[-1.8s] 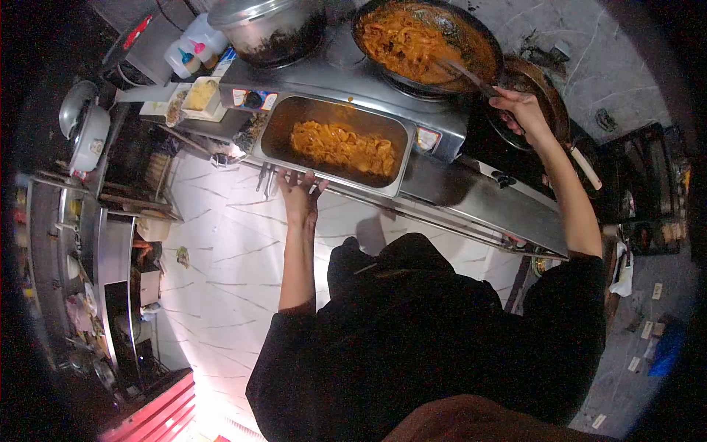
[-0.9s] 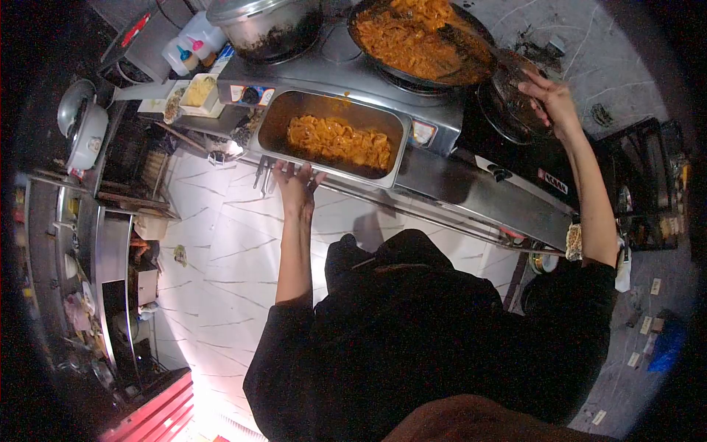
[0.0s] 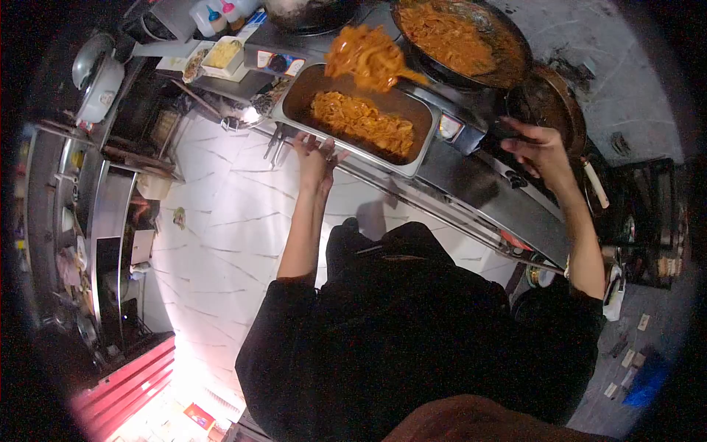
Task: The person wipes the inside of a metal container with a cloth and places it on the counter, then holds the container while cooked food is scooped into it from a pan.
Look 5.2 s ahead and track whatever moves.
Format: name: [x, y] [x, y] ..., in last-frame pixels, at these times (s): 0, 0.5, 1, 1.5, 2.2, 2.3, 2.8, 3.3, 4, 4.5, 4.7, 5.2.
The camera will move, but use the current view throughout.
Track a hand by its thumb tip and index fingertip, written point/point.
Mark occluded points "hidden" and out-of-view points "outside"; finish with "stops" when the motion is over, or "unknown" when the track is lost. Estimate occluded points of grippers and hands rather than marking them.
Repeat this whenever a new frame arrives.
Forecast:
long-handled metal serving spoon: [429, 88] [408, 110] [390, 105] [395, 103] [512, 63] [533, 55] [506, 35] [505, 39] [489, 62] [485, 61] [486, 60] [515, 49]
right hand: [509, 145]/[506, 120] [482, 147]/[468, 122] [461, 139]/[430, 111] [456, 148]/[427, 120] [568, 126]/[563, 97] [580, 106]/[579, 82] [548, 67]/[547, 54] [562, 75]/[553, 49] [525, 78]/[527, 85] [512, 79]/[512, 89] [517, 83]/[518, 93] [543, 81]/[541, 78]

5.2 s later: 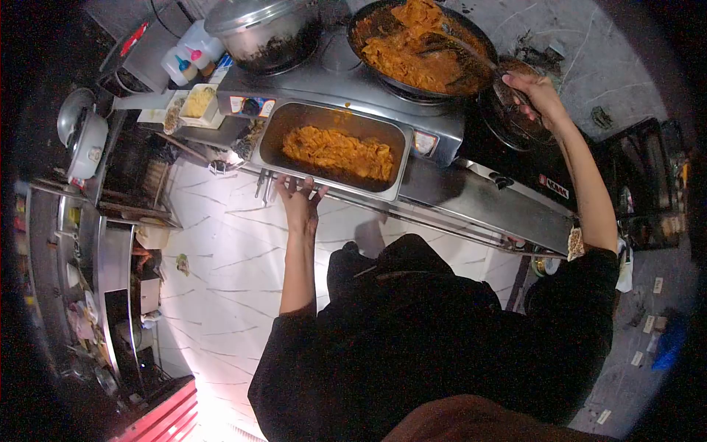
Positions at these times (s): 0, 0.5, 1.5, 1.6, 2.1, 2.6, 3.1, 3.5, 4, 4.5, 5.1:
long-handled metal serving spoon: [473, 52] [474, 64] [395, 138] [398, 150] [407, 146] [403, 164] [400, 167] [384, 135] [397, 151] [389, 138] [404, 167]
right hand: [506, 79]/[505, 76] [519, 97]/[520, 93] [476, 162]/[460, 143] [475, 165]/[460, 147] [483, 166]/[461, 145] [480, 161]/[459, 146] [481, 166]/[456, 147] [448, 139]/[429, 125] [463, 148]/[441, 132] [460, 149]/[435, 132] [477, 173]/[465, 154]

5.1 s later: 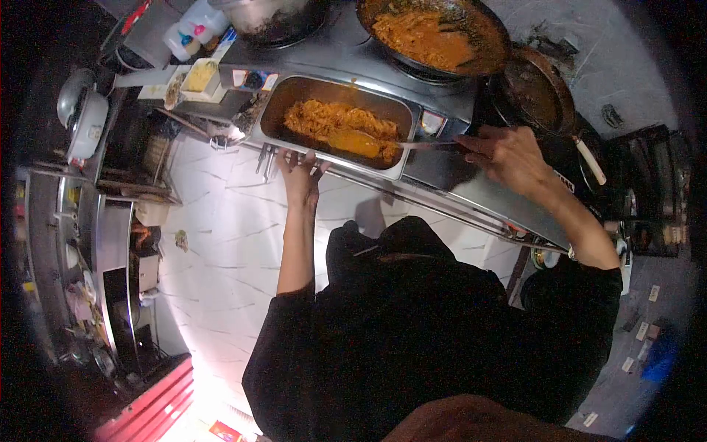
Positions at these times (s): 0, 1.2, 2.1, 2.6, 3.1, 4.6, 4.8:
long-handled metal serving spoon: [411, 145] [463, 46] [492, 40] [500, 29] [406, 112] [391, 120] [391, 120]
rectangular steel food container: [337, 125] [336, 123] [336, 124] [336, 124] [334, 127] [329, 131] [329, 143]
left hand: [308, 158]/[289, 147] [311, 155]/[286, 146] [312, 158]/[289, 147] [310, 157]/[289, 146] [308, 158]/[288, 146] [303, 147]/[302, 139] [311, 169]/[312, 156]
right hand: [486, 157]/[474, 136] [497, 71]/[499, 67] [538, 79]/[538, 76] [557, 78]/[557, 70] [477, 142]/[475, 122] [327, 208]/[312, 152] [307, 258]/[284, 194]

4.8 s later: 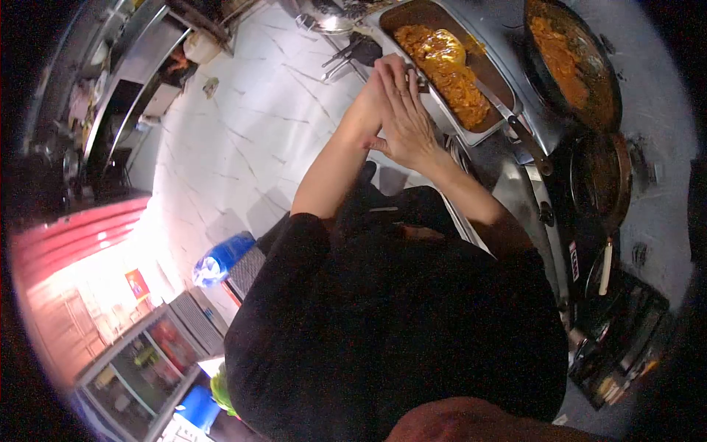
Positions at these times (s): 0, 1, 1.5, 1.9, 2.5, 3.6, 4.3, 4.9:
long-handled metal serving spoon: [492, 97] [492, 97] [488, 94] [522, 107] [516, 115] [586, 77] [593, 85] [606, 105]
left hand: [414, 76]/[421, 68] [417, 70]/[426, 60] [421, 54]/[424, 53] [421, 64]/[412, 51] [413, 68]/[401, 55] stops
right hand: [358, 146]/[381, 74] [372, 178]/[352, 156] [521, 137]/[534, 123] [572, 169]/[575, 137] [570, 172]/[561, 142] [615, 119]/[613, 98] [627, 129]/[627, 115] [636, 150]/[638, 146]

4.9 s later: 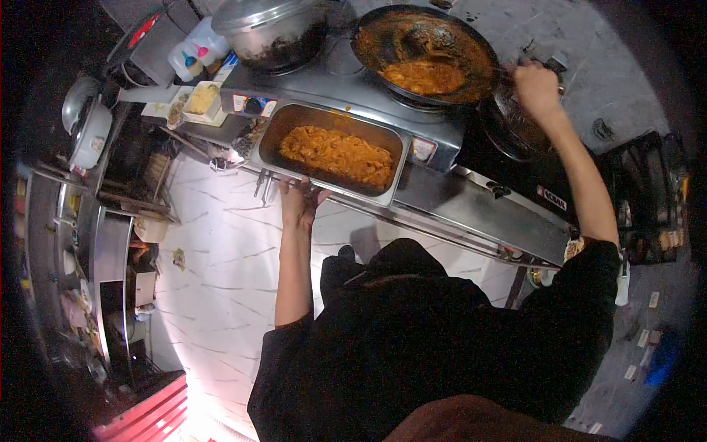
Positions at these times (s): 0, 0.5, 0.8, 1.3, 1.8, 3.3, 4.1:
long-handled metal serving spoon: [470, 64] [472, 75] [450, 82] [457, 61] [460, 78] [494, 80] [454, 77]
right hand: [518, 78]/[517, 71] [508, 85]/[514, 86] [475, 88]/[481, 96] [492, 81]/[490, 82] [511, 105]/[509, 103] [542, 106]/[542, 101] [489, 89]/[493, 101]

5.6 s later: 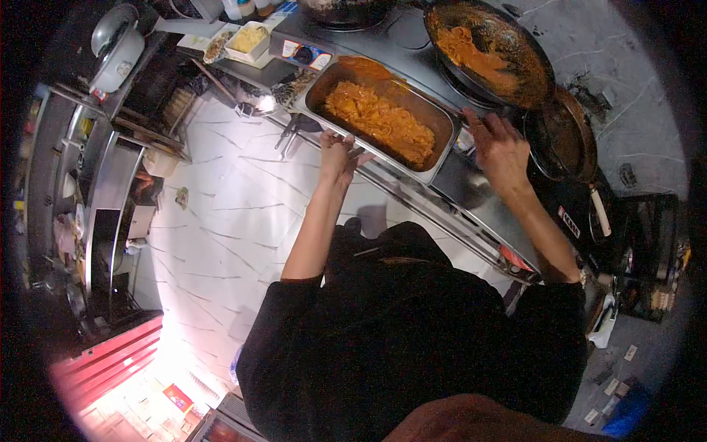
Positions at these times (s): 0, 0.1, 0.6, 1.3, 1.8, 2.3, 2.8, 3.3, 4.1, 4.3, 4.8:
long-handled metal serving spoon: [422, 91] [412, 102] [439, 121] [508, 68] [576, 102] [514, 76] [532, 79] [552, 81] [462, 162] [467, 160] [473, 145]
right hand: [480, 136]/[464, 110] [473, 142]/[456, 118] [483, 156]/[480, 138] [540, 79]/[539, 67] [601, 109]/[607, 113] [541, 94]/[543, 105] [562, 114]/[558, 109] [590, 127]/[586, 119] [522, 185]/[517, 167] [520, 188]/[514, 170] [523, 183]/[522, 164]

